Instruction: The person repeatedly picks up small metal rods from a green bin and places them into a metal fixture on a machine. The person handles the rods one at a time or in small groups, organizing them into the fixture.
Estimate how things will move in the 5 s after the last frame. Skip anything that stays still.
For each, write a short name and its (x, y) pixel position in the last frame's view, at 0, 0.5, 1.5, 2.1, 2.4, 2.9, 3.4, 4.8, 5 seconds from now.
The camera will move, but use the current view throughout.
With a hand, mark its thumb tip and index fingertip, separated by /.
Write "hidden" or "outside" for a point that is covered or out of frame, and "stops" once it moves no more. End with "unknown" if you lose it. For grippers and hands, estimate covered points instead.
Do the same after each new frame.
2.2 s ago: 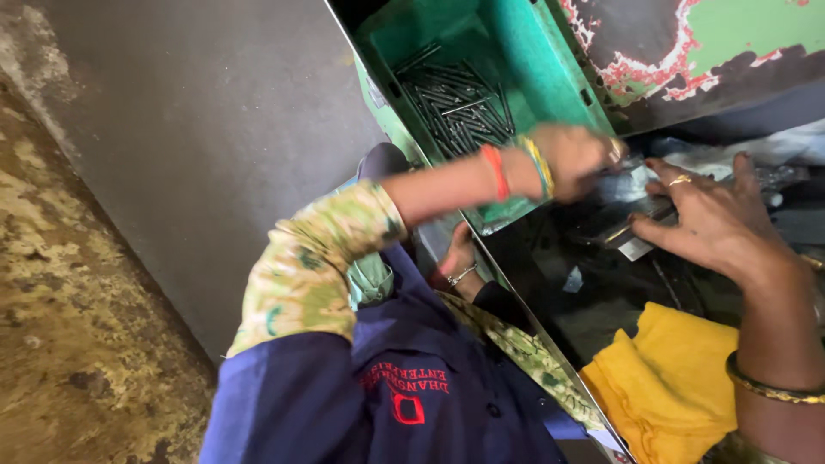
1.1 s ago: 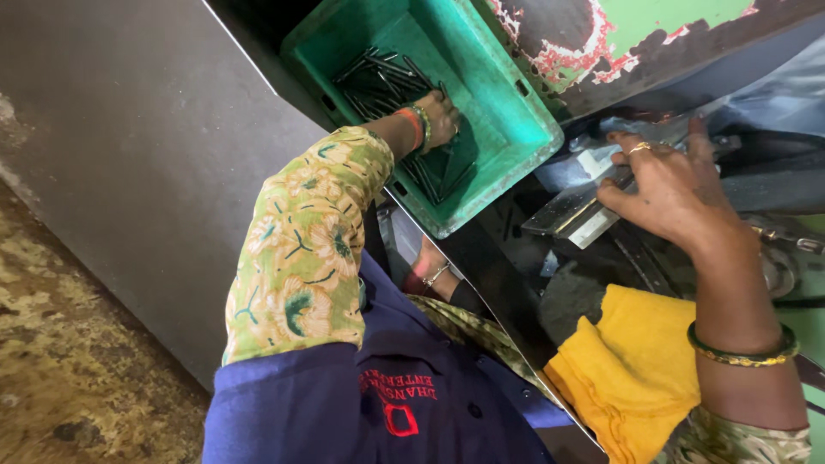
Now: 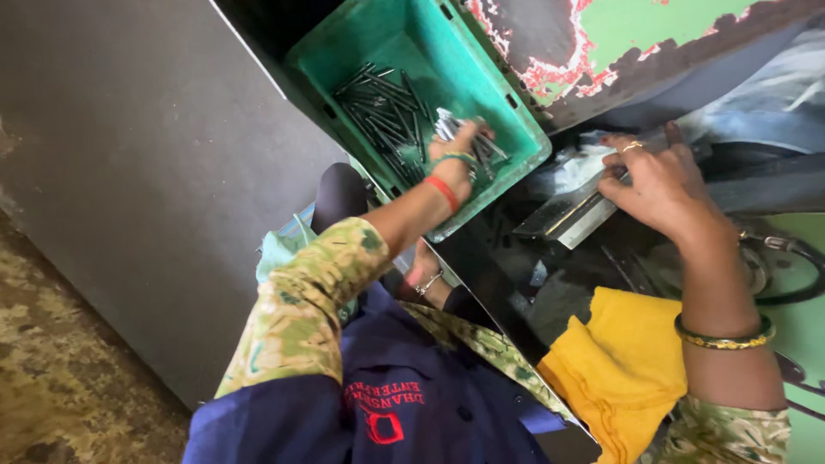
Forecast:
bunch of small metal rods: (464, 139) (479, 134) (477, 146) (472, 154) (461, 163) (438, 161) (432, 161) (431, 153) (430, 153)
left hand: (478, 129)/(474, 131) (503, 140)/(503, 125) (497, 146)/(495, 142) (478, 142)/(509, 123) (454, 134)/(505, 126) (409, 108)/(492, 120) (411, 103)/(486, 126) (413, 98)/(490, 120) (415, 96)/(494, 126)
right hand: (604, 182)/(607, 144) (612, 176)/(609, 143) (626, 172)/(617, 147) (637, 167)/(625, 146) (612, 150)/(606, 140) (491, 136)/(486, 123) (471, 144)/(459, 110) (468, 195)/(453, 180) (481, 200)/(460, 184)

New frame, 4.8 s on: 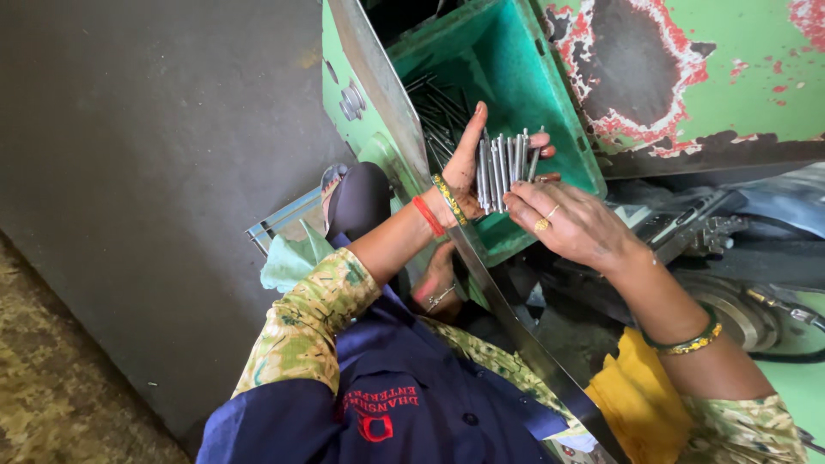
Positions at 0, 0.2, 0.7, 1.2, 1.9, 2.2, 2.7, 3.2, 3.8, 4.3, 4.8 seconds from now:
left hand: (477, 103)/(550, 142) (480, 102)/(555, 150) (487, 106)/(557, 155) (501, 115)/(549, 144) (500, 114)/(554, 139) (529, 176)/(550, 164) (499, 123)/(542, 139) (466, 102)/(547, 125) (462, 108)/(541, 128) (463, 115)/(540, 141) (469, 113)/(545, 137)
right hand: (521, 216)/(512, 199) (532, 222)/(515, 204) (548, 184)/(561, 179) (581, 186)/(581, 171) (561, 138)/(548, 122) (521, 207)/(522, 119) (518, 200)/(515, 132) (526, 180)/(528, 170) (492, 192)/(497, 120) (506, 178)/(478, 128) (506, 156)/(489, 143)

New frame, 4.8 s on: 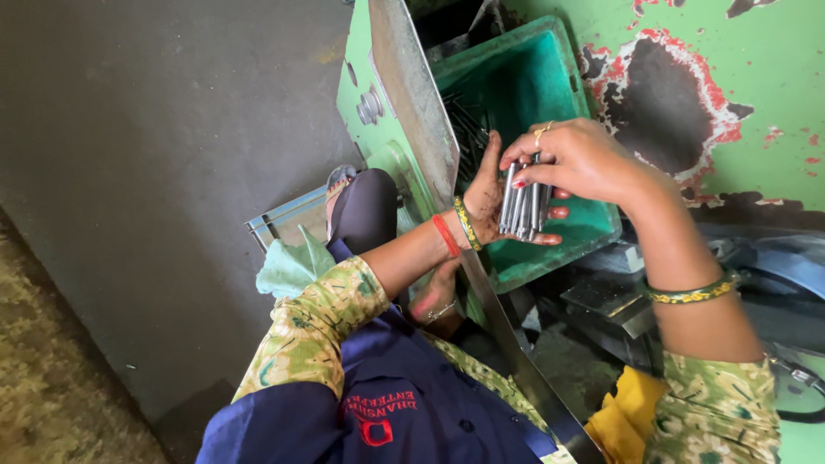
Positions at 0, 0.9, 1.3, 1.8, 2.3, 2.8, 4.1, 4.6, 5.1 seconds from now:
bunch of small metal rods: (525, 200) (524, 187) (519, 183) (521, 190) (519, 199) (519, 197) (528, 151) (718, 192) (642, 218)
left hand: (488, 131)/(558, 163) (517, 145)/(551, 157) (521, 167)/(554, 150) (487, 126)/(560, 158) (478, 128)/(560, 163) (482, 127)/(563, 158) (560, 135)/(563, 114) (755, 201)/(807, 137) (802, 131)/(776, 131)
right hand: (524, 178)/(508, 164) (545, 206)/(534, 194) (599, 179)/(592, 165) (556, 165)/(546, 139) (518, 185)/(512, 161) (526, 145)/(521, 144) (634, 109)/(598, 94) (763, 116)/(714, 66) outside/(821, 152)

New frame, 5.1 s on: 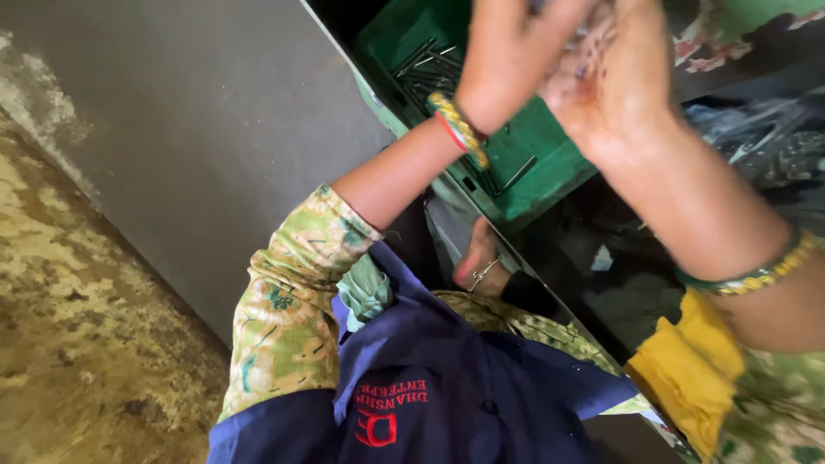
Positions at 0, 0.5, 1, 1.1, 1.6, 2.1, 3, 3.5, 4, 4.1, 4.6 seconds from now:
bunch of small metal rods: (496, 145) (493, 178) (527, 180) (529, 182) (545, 161) (435, 140) (521, 192) (549, 166) (523, 182) (518, 187) (525, 189)
left hand: outside (511, 177)/(517, 179) (554, 184)/(548, 184) (558, 189)/(553, 186) (571, 171)/(567, 167) (452, 126)/(455, 126) (548, 196)/(546, 188) (571, 184)/(562, 176) (539, 182)/(539, 182) (540, 189)/(540, 186) (560, 203)/(549, 194)
right hand: outside (596, 162)/(594, 138) (595, 145)/(585, 137) (594, 146)/(584, 138) (568, 180)/(610, 90) (568, 179)/(583, 129) (587, 159)/(578, 141) (573, 174)/(580, 112) (567, 191)/(588, 118) (570, 185)/(588, 118) (581, 167)/(585, 146)

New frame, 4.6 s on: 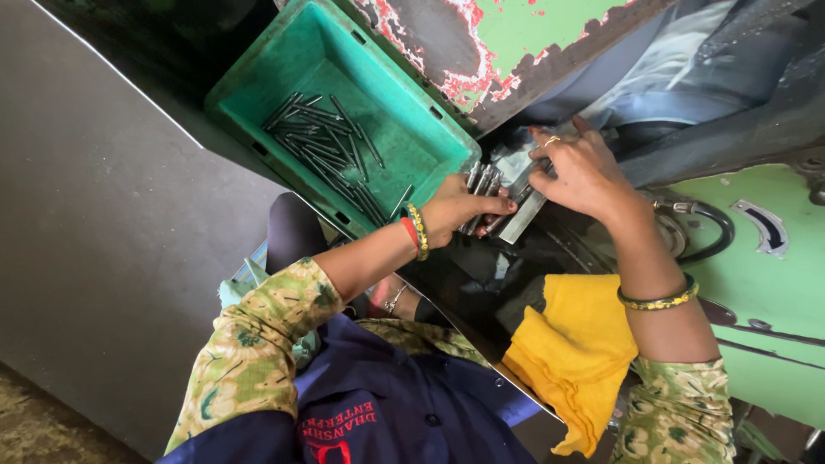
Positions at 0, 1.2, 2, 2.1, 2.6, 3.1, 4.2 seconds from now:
bunch of small metal rods: (481, 196) (468, 175) (483, 196) (485, 197) (500, 178) (492, 178) (493, 187)
left hand: (514, 208)/(504, 200) (480, 172)/(491, 166) (507, 201)/(508, 202) (512, 203)/(510, 202) (521, 194)/(517, 188) (506, 172)/(506, 175) (521, 200)/(514, 197)
right hand: (534, 174)/(537, 154) (518, 204)/(535, 133) (532, 173)/(533, 150) (534, 171)/(532, 147) (525, 183)/(527, 125) (513, 211)/(532, 129) (538, 166)/(533, 137)

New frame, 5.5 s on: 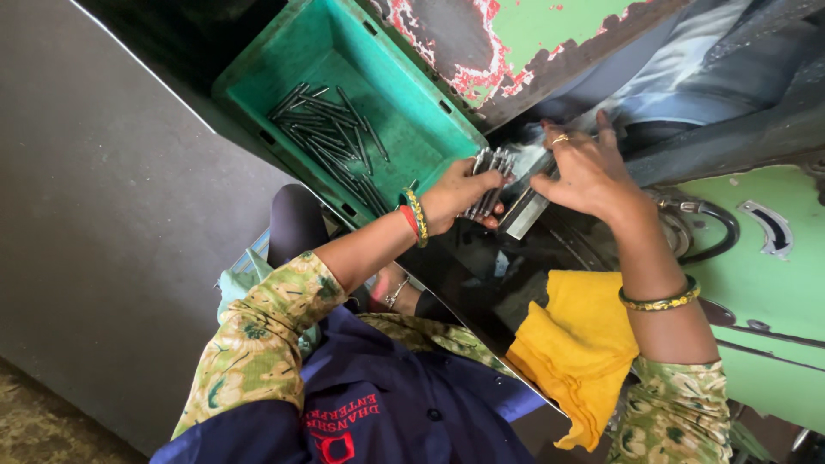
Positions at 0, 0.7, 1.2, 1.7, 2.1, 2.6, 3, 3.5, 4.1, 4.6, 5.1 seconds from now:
bunch of small metal rods: (487, 180) (503, 179) (512, 163) (492, 166) (490, 187) (500, 180) (507, 169) (483, 170) (479, 182) (506, 181) (517, 164)
left hand: (503, 177)/(506, 180) (530, 198)/(520, 190) (534, 167)/(528, 164) (506, 158)/(510, 165) (518, 194)/(511, 200) (530, 199)/(522, 192) (535, 186)/(523, 179) (496, 170)/(500, 156) (497, 178)/(499, 173) (531, 194)/(514, 188) (538, 174)/(528, 170)
right hand: (536, 181)/(551, 127) (553, 159)/(547, 127) (516, 216)/(541, 123) (527, 197)/(545, 139) (538, 180)/(548, 147) (549, 162)/(542, 131) (519, 211)/(535, 117) (528, 194)/(551, 116) (539, 176)/(552, 117) (549, 161)/(550, 119) (517, 214)/(536, 120)

